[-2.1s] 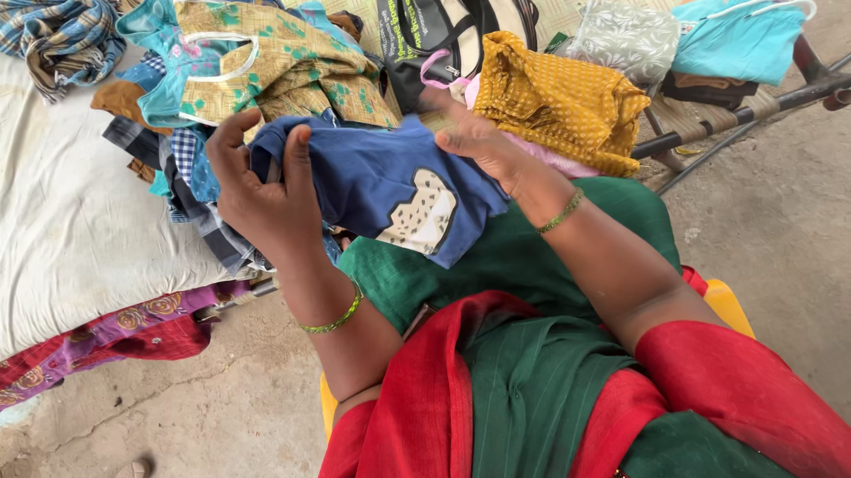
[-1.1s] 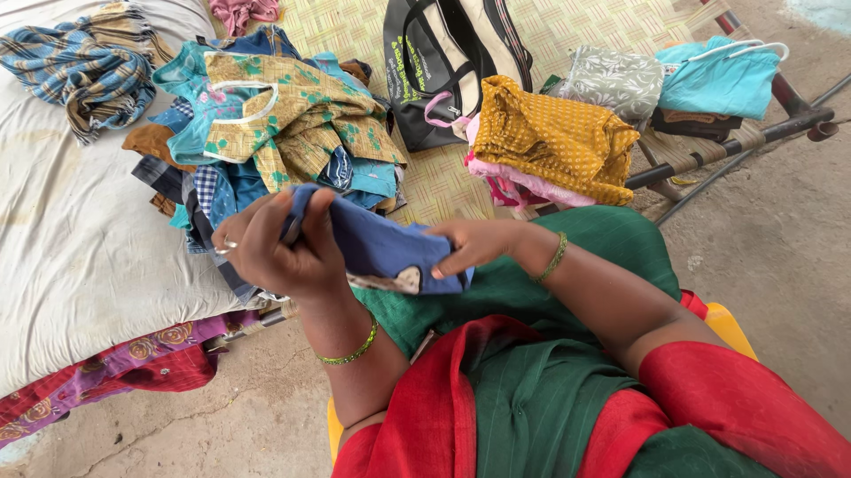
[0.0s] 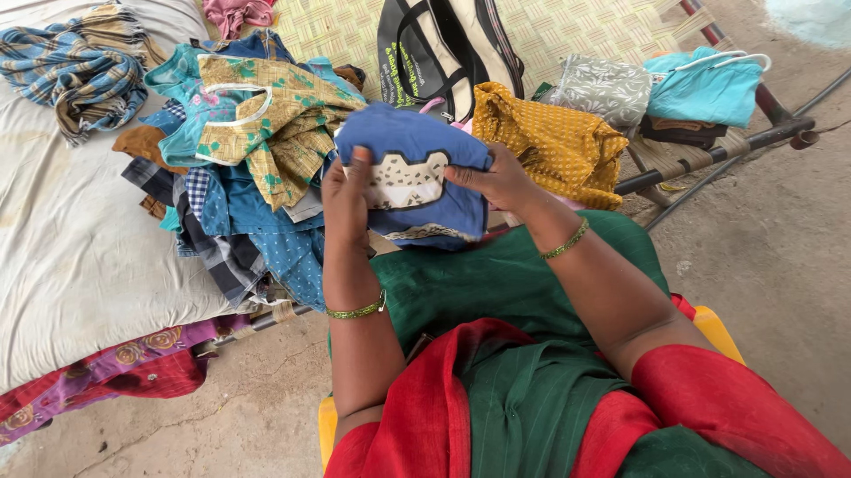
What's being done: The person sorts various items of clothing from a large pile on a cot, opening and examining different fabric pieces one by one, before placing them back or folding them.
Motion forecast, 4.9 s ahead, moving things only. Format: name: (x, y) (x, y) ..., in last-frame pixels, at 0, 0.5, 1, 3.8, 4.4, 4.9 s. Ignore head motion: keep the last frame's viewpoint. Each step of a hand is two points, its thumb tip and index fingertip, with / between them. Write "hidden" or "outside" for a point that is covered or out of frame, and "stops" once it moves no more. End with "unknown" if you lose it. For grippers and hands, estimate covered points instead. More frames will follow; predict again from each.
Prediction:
blue shirt with cream patches: (412, 175) (421, 183) (421, 127) (716, 68) stops
yellow dress with green flowers: (277, 117) (277, 117) (277, 117) (277, 117) (274, 116) (435, 131)
left hand: (363, 153)/(374, 159) (342, 146)/(319, 139) (384, 166)/(418, 139) (393, 155)/(373, 149) (297, 178)/(266, 174) (461, 174)/(467, 174)
right hand: (448, 178)/(442, 160) (446, 177)/(438, 150) (453, 153)/(448, 130) (516, 82)/(519, 64) (448, 188)/(439, 178) (464, 150)/(461, 127)

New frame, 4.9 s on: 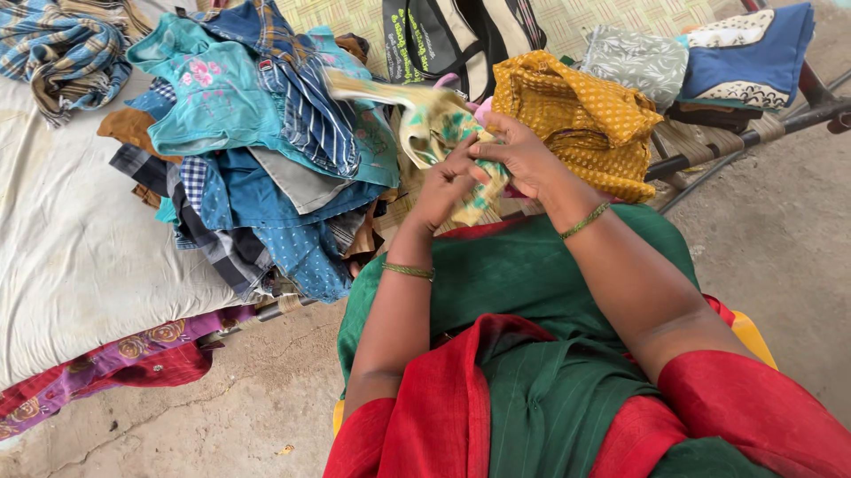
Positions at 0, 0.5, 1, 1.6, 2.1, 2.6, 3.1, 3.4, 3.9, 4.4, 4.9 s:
yellow dress with green flowers: (445, 133) (425, 143) (418, 160) (447, 171) (474, 154) (485, 137) (418, 134) (363, 151) (324, 164) (304, 166) (345, 204)
left hand: (468, 168)/(474, 169) (387, 140)/(400, 132) (358, 162)/(379, 127) (329, 210)/(375, 142) (374, 138)/(354, 117) (496, 184)/(474, 135) (401, 160)/(407, 132) (338, 187)/(347, 140) (286, 213)/(283, 161) (243, 212)/(237, 161) (240, 181)/(188, 157)
right hand: (472, 145)/(468, 118) (458, 230)/(431, 217) (482, 125)/(473, 125) (546, 142)/(537, 98) (530, 118)/(576, 34) (473, 195)/(543, 139) (437, 213)/(455, 159) (446, 180)/(453, 137) (448, 175)/(443, 161) (448, 164)/(447, 152) (430, 241)/(429, 222)

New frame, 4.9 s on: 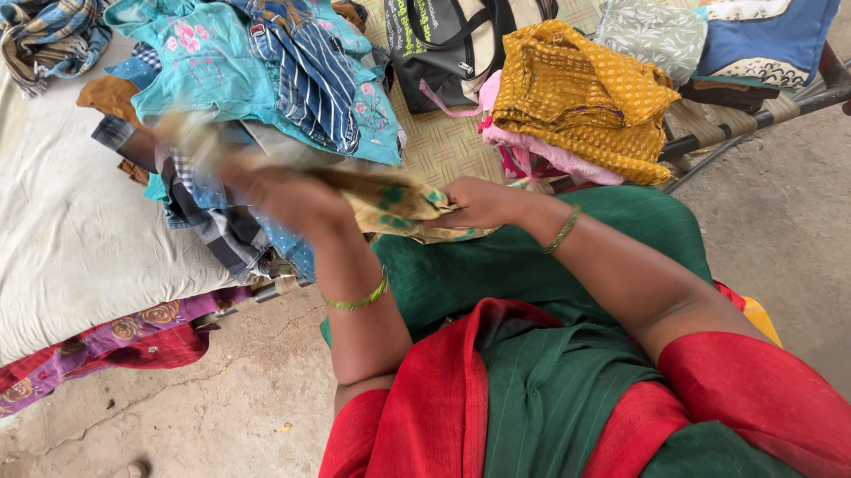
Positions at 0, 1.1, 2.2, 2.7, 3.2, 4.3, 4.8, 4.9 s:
yellow dress with green flowers: (348, 190) (500, 143) (524, 151) (643, 1) (600, 88) (603, 92) (607, 100) (607, 100)
blue striped and plaid denim garment: (306, 69) (306, 69) (306, 69) (306, 69) (306, 69) (306, 69) (337, 62) (374, 83)
left hand: (236, 164)/(180, 137) (431, 139)/(408, 98) (474, 176)/(473, 164) (464, 117)/(463, 106) (501, 157)/(501, 125) (394, 136)/(370, 95) (367, 134)/(362, 110) (385, 144)/(387, 128)
right hand: (432, 229)/(431, 210) (483, 166)/(524, 65) (481, 185)/(489, 76) (634, 45)/outside (573, 139)/(576, 90) (535, 119)/(543, 97) (463, 165)/(462, 121) (467, 160)/(470, 101)

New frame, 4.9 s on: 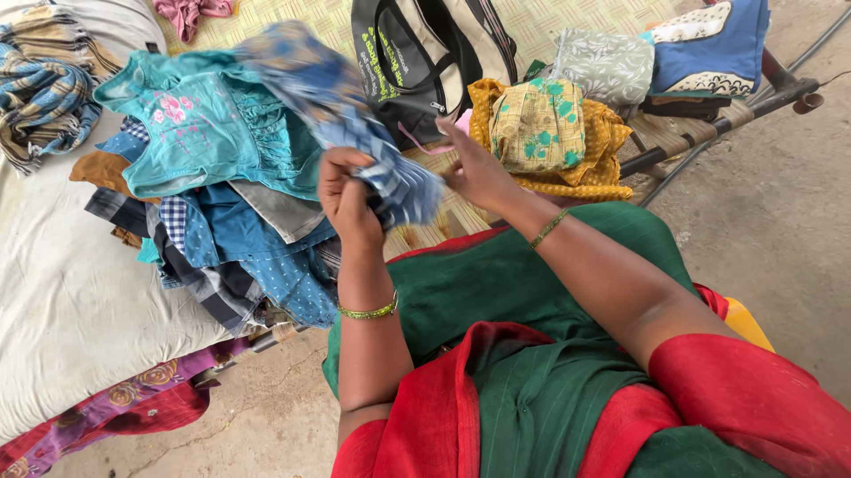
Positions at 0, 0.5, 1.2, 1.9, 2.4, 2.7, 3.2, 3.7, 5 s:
blue striped and plaid denim garment: (339, 122) (375, 258) (336, 254) (350, 177) (324, 190) (320, 233) (405, 261) (452, 151) (412, 103)
left hand: (357, 177)/(357, 162) (272, 201)/(284, 217) (166, 240)/(174, 244) (174, 227)/(166, 223) (152, 211)/(136, 222) (217, 247)/(214, 274) (355, 166)/(348, 147) (439, 195)/(433, 144) (421, 164)/(398, 132)
right hand: (443, 181)/(438, 125) (424, 202)/(414, 207) (431, 188)/(420, 181) (456, 128)/(435, 134) (432, 177)/(427, 151) (427, 229)/(419, 202) (445, 270)/(437, 258) (449, 175)/(451, 139) (485, 112)/(482, 94)

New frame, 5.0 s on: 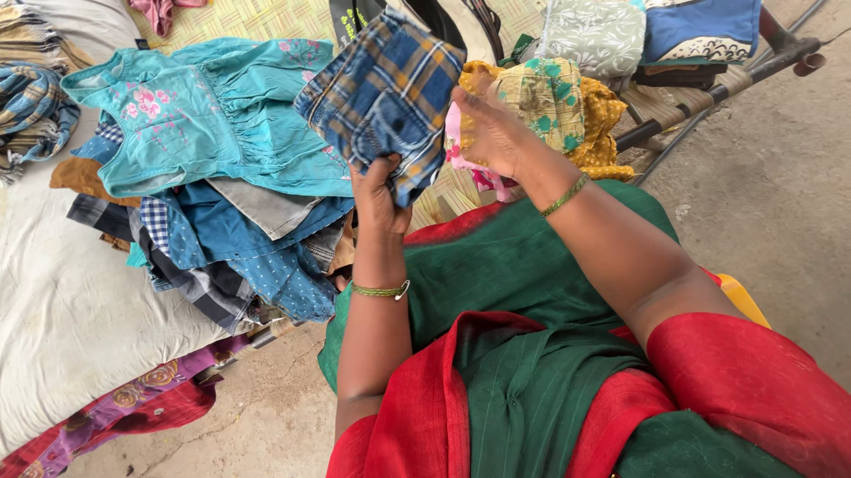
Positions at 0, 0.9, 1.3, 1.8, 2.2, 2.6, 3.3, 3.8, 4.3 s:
blue striped and plaid denim garment: (383, 100) (519, 111) (526, 99) (526, 106) (497, 101) (505, 98) (510, 98) (520, 100) (520, 100)
left hand: (399, 161)/(374, 129) (416, 139)/(390, 112) (412, 137)/(394, 115) (391, 142)/(377, 127) (394, 143)/(380, 130) (391, 142)/(379, 128) (296, 171)/(274, 170) (275, 169)/(238, 173) (269, 159)/(243, 158)
right hand: (459, 104)/(458, 85) (511, 175)/(509, 120) (488, 156)/(503, 82) (500, 168)/(511, 79) (494, 160)/(466, 99) (468, 163)/(473, 87) (470, 167)/(465, 96) (436, 212)/(418, 159) (437, 223)/(411, 178)

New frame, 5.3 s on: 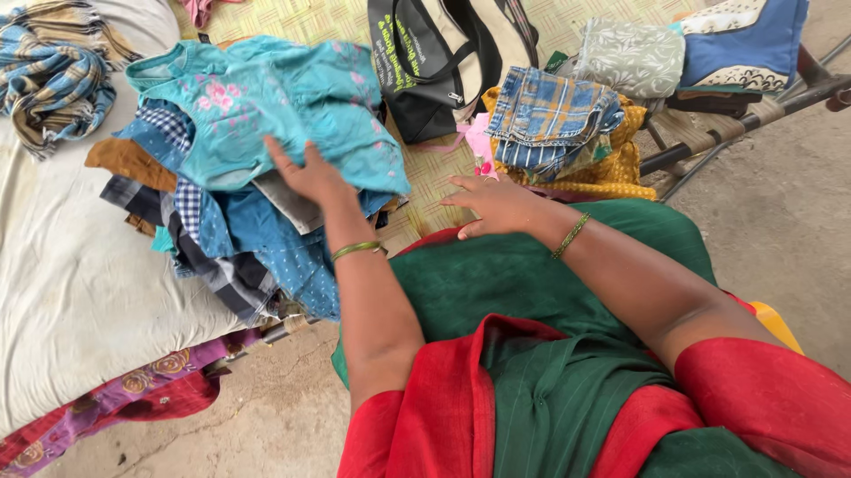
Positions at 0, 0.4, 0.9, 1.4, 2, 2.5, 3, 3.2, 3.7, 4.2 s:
turquoise dress with pink flowers: (277, 113) (346, 189) (414, 185) (418, 151) (406, 136) (415, 171) (423, 170) (418, 155) (443, 173) (437, 187)
left hand: (314, 142)/(270, 126) (299, 216)/(313, 188) (347, 238)/(361, 206) (344, 173)/(320, 168) (304, 158)/(292, 151) (351, 166)/(306, 127) (348, 162)/(333, 139) (342, 155)/(310, 128) (373, 167)/(362, 163) (381, 155)/(369, 122)
right hand: (465, 238)/(444, 198) (459, 156)/(450, 124) (427, 195)/(415, 181) (491, 142)/(470, 119) (487, 125)/(481, 121) (485, 139)/(480, 117) (490, 143)/(490, 118) (497, 113)/(496, 107) (504, 129)/(523, 122) (492, 188)/(472, 111)

